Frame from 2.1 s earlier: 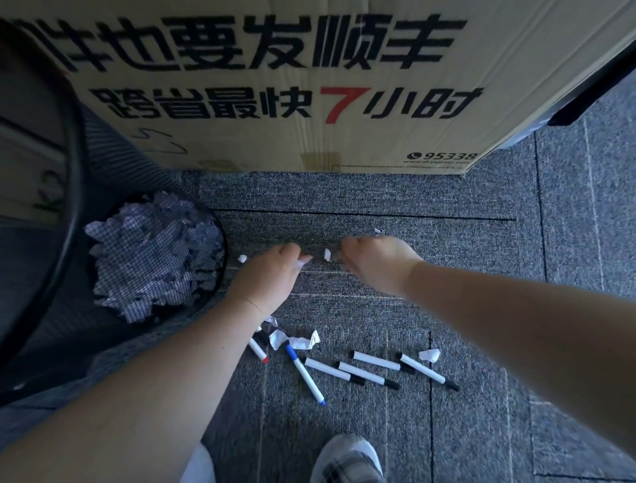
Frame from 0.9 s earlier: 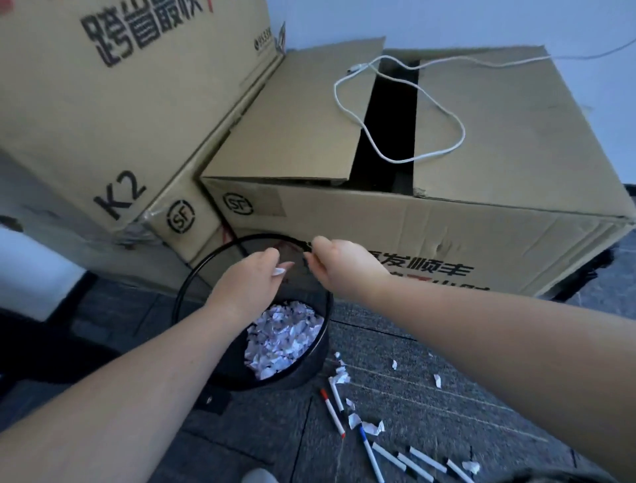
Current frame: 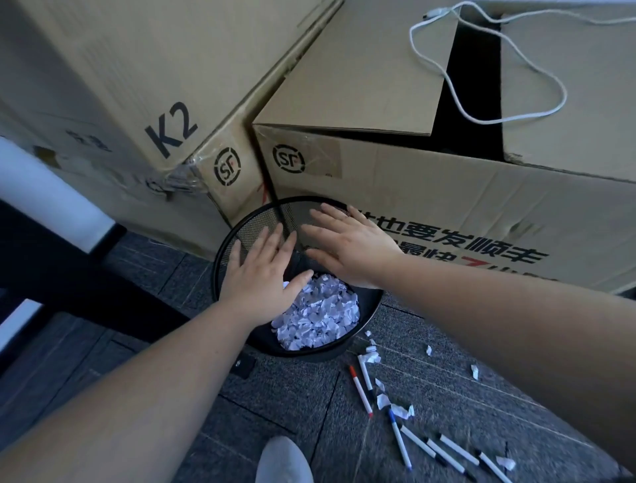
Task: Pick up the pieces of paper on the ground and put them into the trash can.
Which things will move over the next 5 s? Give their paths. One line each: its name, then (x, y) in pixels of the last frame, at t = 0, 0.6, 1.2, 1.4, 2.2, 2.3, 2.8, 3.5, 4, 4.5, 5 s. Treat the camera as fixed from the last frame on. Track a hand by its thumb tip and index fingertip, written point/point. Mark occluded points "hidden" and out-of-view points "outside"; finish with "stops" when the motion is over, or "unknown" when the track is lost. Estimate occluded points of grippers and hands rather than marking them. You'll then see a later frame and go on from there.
bunch of torn white paper scraps: (396, 407) (396, 407) (396, 407) (396, 407) (409, 388) (411, 380) (408, 388) (408, 388) (387, 383) (391, 378) (392, 370)
crumpled white paper scrap: (506, 463) (506, 463) (506, 463) (506, 463) (480, 413) (477, 407) (476, 403) (434, 392) (406, 384) (410, 383) (413, 383)
left hand: (310, 269)/(292, 229) (409, 264)/(410, 212) (466, 343)/(468, 302) (455, 374)/(453, 333) (427, 395)/(419, 351) (426, 387)/(414, 341) (439, 394)/(421, 348) (437, 399)/(418, 352) (405, 405)/(393, 359) (405, 390)/(397, 360) (400, 399)/(403, 367)
right hand: (308, 249)/(301, 221) (411, 270)/(402, 226) (491, 389)/(480, 349) (494, 429)/(479, 377) (462, 404)/(457, 357) (460, 390)/(462, 347) (446, 398)/(443, 353) (458, 423)/(444, 376) (408, 403)/(398, 375) (403, 380)/(405, 377) (424, 388)/(425, 382)

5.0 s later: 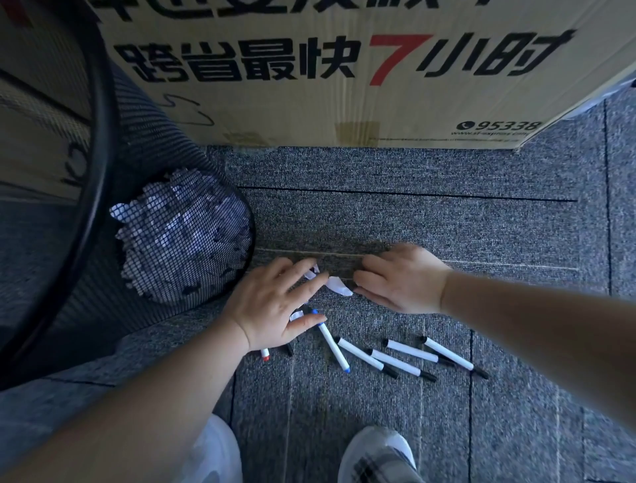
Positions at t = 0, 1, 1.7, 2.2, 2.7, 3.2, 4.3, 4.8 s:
bunch of torn white paper scraps: (313, 276) (348, 276) (328, 212) (337, 229) (342, 218) outside hidden hidden
crumpled white paper scrap: (339, 287) hidden (412, 252) (415, 251) hidden hidden hidden hidden
left hand: (324, 315)/(323, 270) (321, 281)/(339, 264) (309, 218)/(314, 216) (315, 234)/(319, 236) (320, 223)/(326, 225) (273, 57)/(287, 26) outside unknown
right hand: (356, 289)/(358, 279) (349, 254)/(369, 252) (404, 230)/(411, 229) (408, 254)/(422, 246) (422, 249)/(430, 246) (360, 97)/(387, 109) outside outside

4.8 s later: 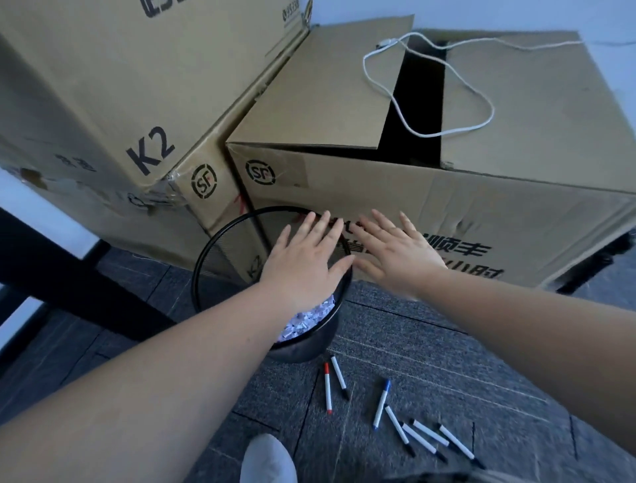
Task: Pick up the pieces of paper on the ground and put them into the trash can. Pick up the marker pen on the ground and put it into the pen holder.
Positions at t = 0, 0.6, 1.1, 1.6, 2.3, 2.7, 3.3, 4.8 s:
red-capped white marker: (328, 387) (328, 387) (328, 387) (328, 387) (328, 387) (328, 387) (330, 371) (425, 267)
blue-capped white marker: (382, 403) (382, 403) (383, 413) (383, 410) (383, 407) (372, 379) (329, 379) (415, 273)
black-capped white marker: (399, 429) (399, 429) (399, 429) (399, 429) (400, 438) (380, 388) hidden hidden
black-capped white marker: (433, 434) (433, 434) (433, 434) (433, 434) (438, 409) hidden hidden hidden
black-capped white marker: (460, 445) (460, 445) (471, 453) (434, 394) (437, 399) (418, 424) (383, 373) (446, 278)
left hand: (353, 251)/(340, 212) (411, 347)/(403, 314) (402, 383)/(387, 371) (380, 380)/(378, 374) (392, 409)/(381, 411) (382, 382)/(375, 386) (337, 380)/(324, 377) (424, 280)/(415, 286)
right hand: (351, 257)/(352, 218) (425, 371)/(421, 346) (439, 423)/(444, 413) (429, 394)/(432, 390) (433, 405)/(434, 401) (415, 435)/(418, 432) (382, 378)/(388, 384) (438, 282)/(444, 285)

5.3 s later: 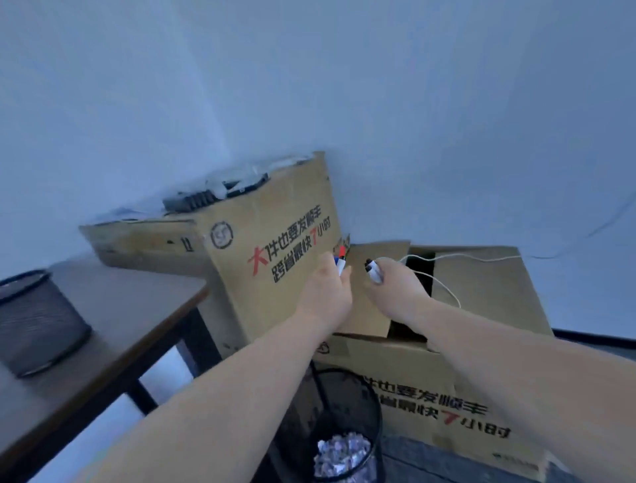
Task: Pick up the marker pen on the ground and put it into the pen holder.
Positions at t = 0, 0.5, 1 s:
red-capped white marker: (342, 254) outside outside
blue-capped white marker: (337, 262) outside outside
black-capped white marker: (374, 271) (57, 187) outside
left hand: (348, 267)/(338, 270) (8, 184)/outside outside
right hand: (372, 279)/(382, 283) (64, 211)/(65, 203) outside

